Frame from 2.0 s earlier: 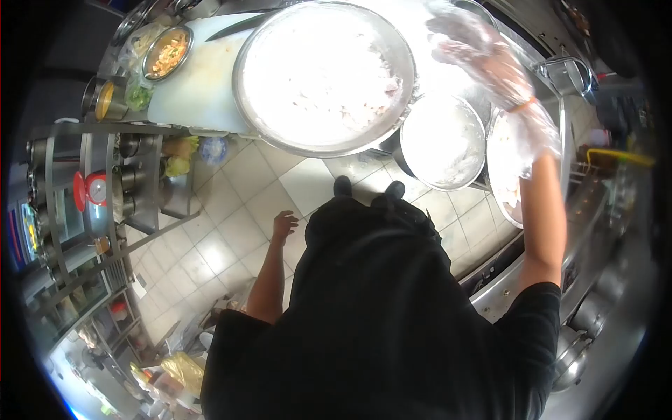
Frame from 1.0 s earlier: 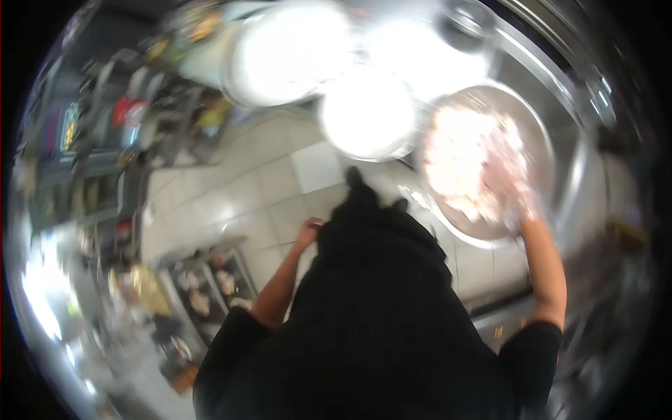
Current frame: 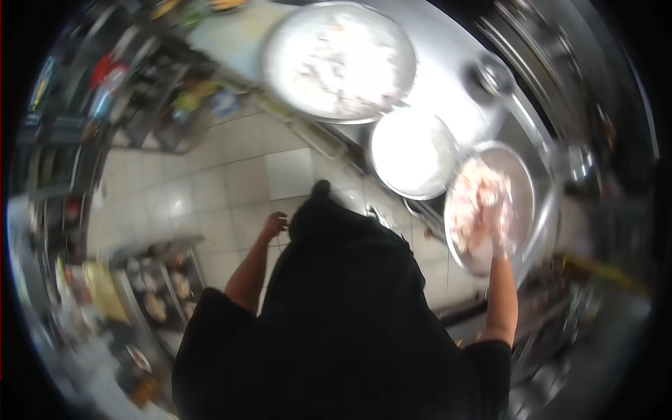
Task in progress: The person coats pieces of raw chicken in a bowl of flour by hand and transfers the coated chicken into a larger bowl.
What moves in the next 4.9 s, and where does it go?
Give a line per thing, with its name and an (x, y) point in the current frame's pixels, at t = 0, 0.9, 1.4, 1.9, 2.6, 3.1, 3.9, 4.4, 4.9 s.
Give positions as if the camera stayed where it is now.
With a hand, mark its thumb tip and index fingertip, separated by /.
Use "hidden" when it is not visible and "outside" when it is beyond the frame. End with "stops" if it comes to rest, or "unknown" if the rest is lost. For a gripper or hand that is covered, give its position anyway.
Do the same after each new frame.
handful of raw chicken pieces: (487, 197) (400, 139) (411, 164) (412, 156) (408, 156) (406, 157) (416, 157) (416, 160) (408, 156)
left hand: (285, 221)/(287, 217) (269, 188)/(272, 185) (262, 184)/(266, 182) (261, 187)/(264, 185) (265, 186)/(268, 183) (262, 190)/(265, 188) (261, 184)/(263, 182) (264, 186)/(268, 183) (264, 188)/(268, 185)
right hand: (492, 208)/(501, 192) (415, 139)/(427, 116) (403, 162)/(408, 162) (396, 148)/(408, 133) (404, 149)/(412, 139) (399, 152)/(406, 136) (408, 146)/(413, 136) (409, 159)/(410, 138) (396, 153)/(402, 142)

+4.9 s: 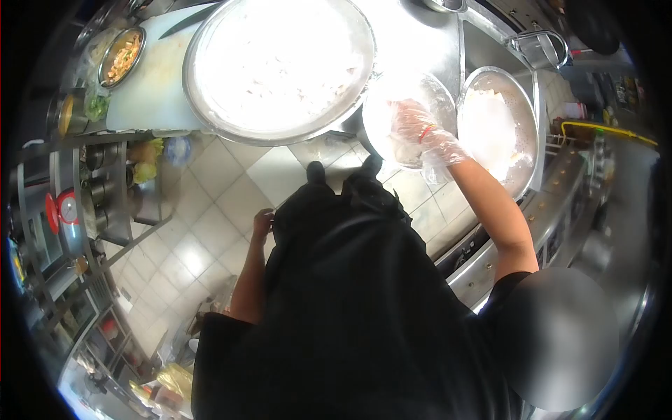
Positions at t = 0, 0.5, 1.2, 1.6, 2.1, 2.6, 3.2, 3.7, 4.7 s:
handful of raw chicken pieces: (403, 122) (403, 127) (310, 55) hidden hidden hidden hidden hidden hidden
handful of raw chicken pieces: hidden hidden hidden hidden (493, 144) (493, 147) (504, 118) (390, 117) (388, 131)
left hand: (271, 215)/(272, 209) (270, 214)/(271, 209) (271, 218)/(273, 212) (272, 211)/(274, 207) (330, 225)/(329, 216) (334, 256)/(332, 250) (303, 218)/(303, 212) (263, 225)/(264, 220) (270, 223)/(270, 218)
right hand: (390, 126)/(389, 109) (390, 129)/(381, 102) (341, 48)/(334, 34) (493, 60)/(491, 32) (489, 165)/(485, 134) (483, 143)/(474, 131) (504, 121)/(504, 107) (420, 120)/(412, 96) (380, 142)/(370, 127)

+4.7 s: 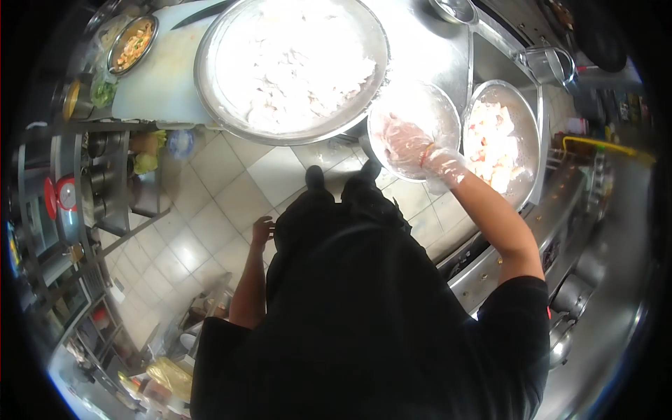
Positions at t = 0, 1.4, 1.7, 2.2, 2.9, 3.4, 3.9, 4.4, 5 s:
handful of raw chicken pieces: (397, 136) (408, 120) (403, 127) (410, 130) (403, 126) (405, 127) (398, 134) (414, 124) (355, 74)
right hand: (388, 147)/(379, 132) (400, 131)/(397, 112) (393, 138)/(386, 117) (407, 143)/(394, 117) (395, 139)/(391, 118) (399, 132)/(397, 123) (385, 139)/(379, 120) (403, 137)/(393, 116) (403, 76)/(391, 59)

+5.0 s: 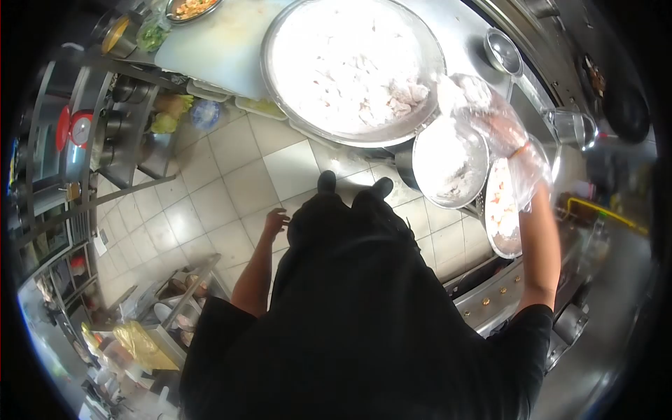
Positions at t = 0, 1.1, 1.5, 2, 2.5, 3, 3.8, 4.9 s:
large handful of raw chicken pieces: hidden (526, 192) (513, 187) (500, 186) (519, 178) (524, 166) (436, 160) (440, 154)
left hand: (285, 215)/(287, 210) (434, 241)/(437, 236) (498, 234)/(493, 227) (498, 233)/(495, 231) (479, 241)/(478, 241) (274, 213)/(275, 213) (280, 215)/(282, 213) (279, 207)/(281, 205)
right hand: (460, 111)/(453, 93) (519, 205)/(526, 183) (496, 197)/(502, 172) (490, 184)/(494, 163) (517, 167)/(519, 164) (523, 167)/(520, 159) (425, 153)/(431, 137) (436, 147)/(437, 138)

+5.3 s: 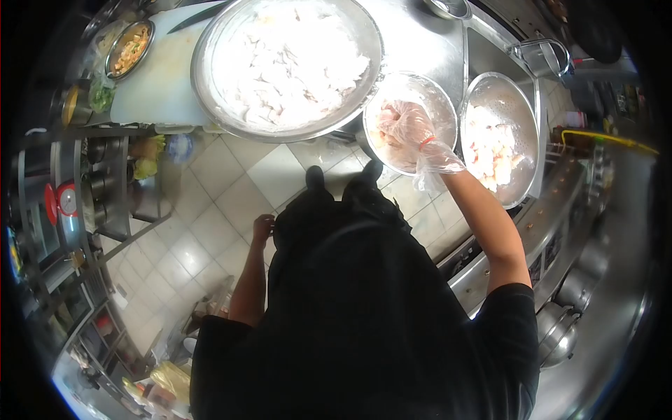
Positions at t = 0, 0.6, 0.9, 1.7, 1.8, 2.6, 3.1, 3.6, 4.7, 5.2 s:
right hand: (387, 121)/(386, 114) (410, 120)/(407, 108) (389, 128)/(391, 109) (409, 114)/(409, 104) (415, 116)/(413, 100) (409, 123)/(404, 117) (415, 110)/(405, 116) (405, 120)/(405, 105) (382, 118)/(383, 110) (411, 101)/(405, 97)

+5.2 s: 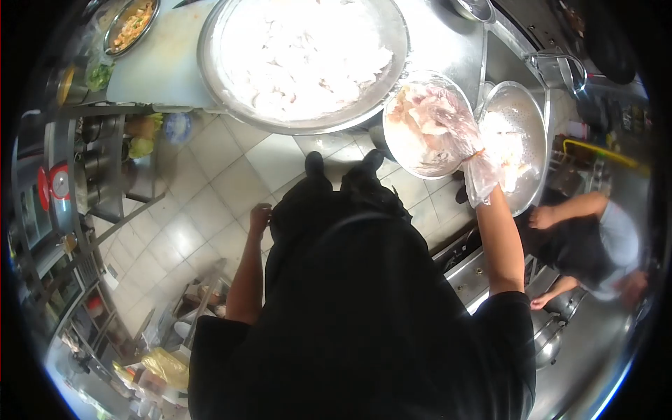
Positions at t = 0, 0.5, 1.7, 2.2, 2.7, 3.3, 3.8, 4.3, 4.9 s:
large handful of raw chicken pieces: (422, 118) (431, 115) (454, 113) (452, 113) (419, 120) (421, 117) (426, 115) (427, 118) (424, 126)
left hand: (271, 209)/(271, 206) (268, 206)/(270, 202) (273, 195)/(275, 191) (283, 196)/(283, 194) (281, 200)/(281, 199) (278, 208)/(278, 206) (279, 206)/(279, 207) (275, 206)/(277, 203) (356, 166)/(360, 166)
right hand: (435, 105)/(429, 99) (459, 119)/(451, 110) (479, 123)/(485, 106) (472, 114)/(474, 104) (421, 114)/(420, 106) (417, 107)/(414, 104) (454, 110)/(448, 103) (462, 112)/(454, 95) (423, 116)/(417, 104)

